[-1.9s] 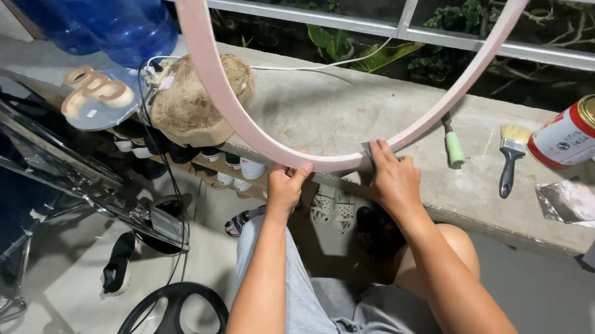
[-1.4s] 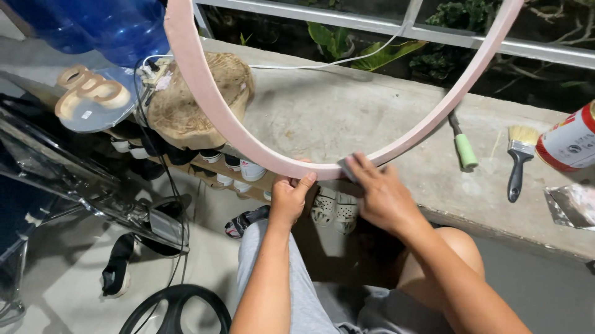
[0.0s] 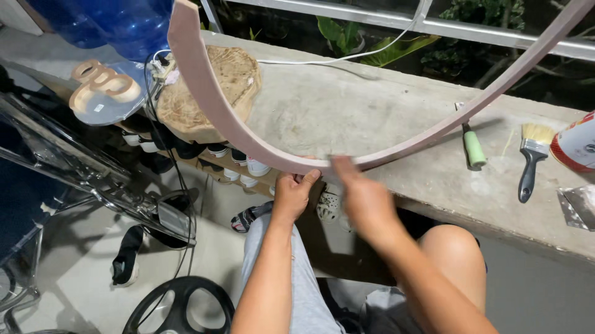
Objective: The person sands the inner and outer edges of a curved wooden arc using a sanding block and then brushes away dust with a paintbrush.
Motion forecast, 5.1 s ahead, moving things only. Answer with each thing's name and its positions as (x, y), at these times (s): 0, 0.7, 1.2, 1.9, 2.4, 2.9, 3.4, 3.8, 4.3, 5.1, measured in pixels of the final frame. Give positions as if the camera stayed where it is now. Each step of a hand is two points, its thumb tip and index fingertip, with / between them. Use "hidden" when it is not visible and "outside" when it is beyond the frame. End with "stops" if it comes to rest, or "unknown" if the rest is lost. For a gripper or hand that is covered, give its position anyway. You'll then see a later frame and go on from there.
pink curved wooden arc: (321, 168) (327, 168) (311, 172) (338, 173) (321, 170) (342, 169) (335, 170) (322, 142) (326, 130) (322, 136)
dark gray sandpaper block: (335, 173) (361, 176) (331, 186) (318, 187) (344, 175) (318, 182) (371, 171) (346, 148) (355, 133) (368, 126)
left hand: (319, 170)/(311, 158) (319, 171)/(310, 162) (317, 174)/(308, 161) (317, 173)/(315, 165) (318, 174)/(311, 164) (314, 175)/(312, 167) (315, 174)/(305, 163) (302, 146)/(289, 135) (300, 130)/(289, 118) (302, 139)/(293, 129)
right hand: (352, 191)/(334, 160) (368, 179)/(356, 156) (349, 212)/(322, 166) (340, 204)/(305, 163) (367, 195)/(341, 159) (335, 200)/(313, 164) (373, 185)/(365, 155) (362, 168)/(340, 132) (369, 143)/(348, 117) (386, 144)/(366, 111)

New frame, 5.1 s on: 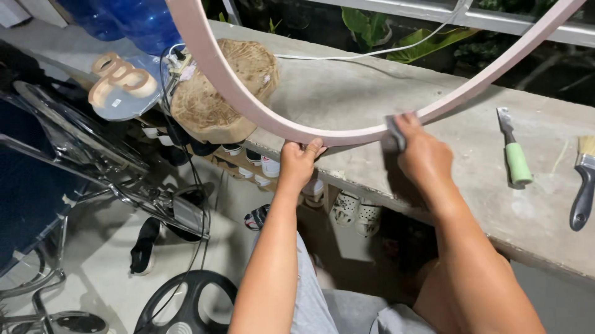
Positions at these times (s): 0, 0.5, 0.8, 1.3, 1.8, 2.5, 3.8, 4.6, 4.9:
dark gray sandpaper block: (395, 134) (350, 149) (382, 140) (364, 149) (403, 125) (426, 117) (448, 108) (413, 130) (428, 117)
left hand: (321, 142)/(311, 130) (323, 142)/(314, 129) (322, 140)/(316, 128) (321, 143)/(315, 133) (320, 149)/(312, 138) (319, 143)/(311, 133) (317, 150)/(310, 143) (323, 142)/(315, 133) (326, 145)/(317, 136)
right hand: (414, 154)/(393, 116) (368, 164)/(347, 130) (393, 157)/(379, 130) (381, 170)/(356, 133) (420, 143)/(402, 113) (418, 124)/(422, 102) (451, 121)/(444, 95) (403, 101)/(406, 119) (436, 131)/(432, 104)

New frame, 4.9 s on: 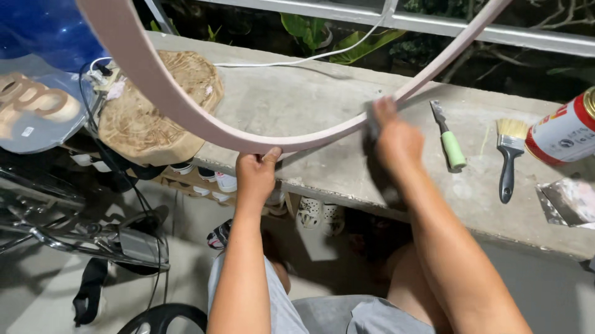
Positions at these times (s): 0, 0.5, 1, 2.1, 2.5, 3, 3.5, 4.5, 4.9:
dark gray sandpaper block: (372, 119) (324, 153) (357, 127) (382, 153) stops
black-handled paintbrush: (509, 156) (509, 156) (509, 156) (509, 156) (509, 156) (516, 151) (505, 118) (245, 194) (229, 210)
left hand: (278, 155)/(268, 146) (275, 160)/(266, 152) (278, 153)/(271, 145) (276, 147)/(267, 141) (278, 149)/(270, 145) (280, 155)/(260, 143) (266, 155)/(263, 145) (258, 169)/(255, 154) (260, 168)/(258, 158)
right hand: (382, 129)/(374, 103) (372, 119)/(371, 98) (372, 140)/(361, 108) (434, 137)/(458, 103) (361, 148)/(368, 126) (502, 170)/(518, 156) (503, 157)/(494, 146) (285, 198)/(274, 182) (265, 208)/(252, 193)

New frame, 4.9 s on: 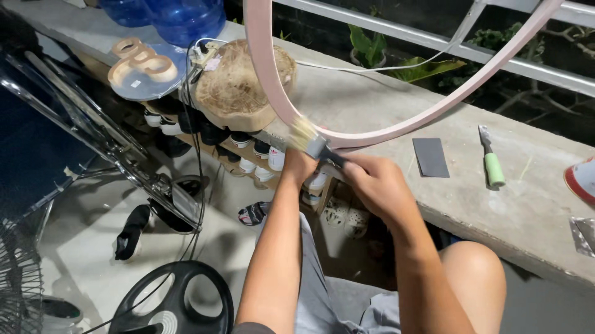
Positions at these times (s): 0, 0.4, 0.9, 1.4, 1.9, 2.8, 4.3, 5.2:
pink curved wooden arc: (353, 140) (360, 139) (345, 138) (349, 138) (362, 139) (341, 140) (344, 139) (349, 141)
black-handled paintbrush: (324, 151) (320, 129) (375, 148) (410, 145) (335, 139) (380, 153) (416, 123) (421, 135)
left hand: (322, 148)/(322, 140) (329, 145)/(325, 141) (320, 125)/(318, 115) (314, 125)/(323, 124) (274, 127)/(298, 107) (276, 123)/(307, 113) (288, 125)/(289, 113) (335, 127)/(326, 127)
right hand: (344, 162)/(332, 151) (346, 153)/(337, 136) (394, 170)/(383, 157) (419, 164)/(416, 152) (359, 161)/(348, 144) (408, 173)/(392, 157) (431, 128)/(425, 131) (445, 149)/(435, 139)

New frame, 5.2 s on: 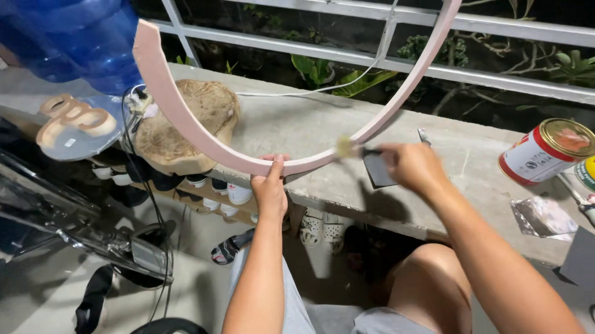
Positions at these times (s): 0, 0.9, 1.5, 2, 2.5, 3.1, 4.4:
dark gray sandpaper block: (377, 171) (377, 171) (377, 171) (377, 171) (377, 171) (377, 171) (370, 149)
black-handled paintbrush: (363, 150) (442, 117) (453, 113) (355, 166) (450, 135) (468, 182) (468, 182)
left hand: (281, 156)/(273, 157) (274, 151)/(265, 154) (270, 152)/(263, 156) (251, 150)/(245, 155) (258, 151)/(247, 155) (267, 155)/(266, 163) (272, 154)/(273, 164)
right hand: (387, 159)/(378, 151) (454, 141)/(452, 131) (462, 131)/(459, 123) (382, 174)/(376, 167) (465, 157)/(464, 150) (421, 180)/(422, 172) (389, 145)/(363, 146)

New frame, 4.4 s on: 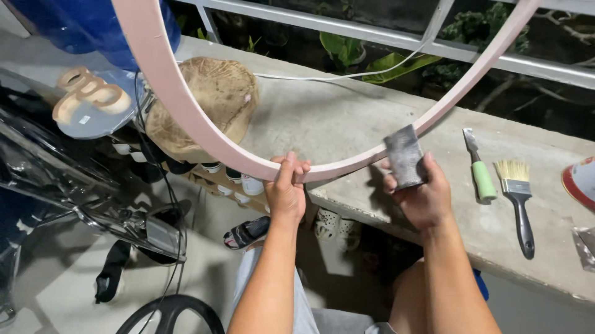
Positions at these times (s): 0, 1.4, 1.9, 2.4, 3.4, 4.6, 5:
pink curved wooden arc: (324, 172) (321, 175) (316, 175) (337, 172) (300, 181) (298, 184) (317, 182)
dark gray sandpaper block: (405, 158) (334, 180) (339, 185) (306, 199) (313, 197) (310, 202) (341, 188)
left hand: (290, 154)/(290, 165) (288, 154)/(291, 170) (281, 153)/(281, 161) (273, 154)/(276, 169) (279, 159)/(281, 174) stops
right hand: (429, 154)/(396, 152) (350, 188)/(332, 168) (357, 186)/(334, 163) (327, 212)/(302, 173) (333, 215)/(305, 179) (327, 207)/(305, 183) (358, 194)/(336, 168)

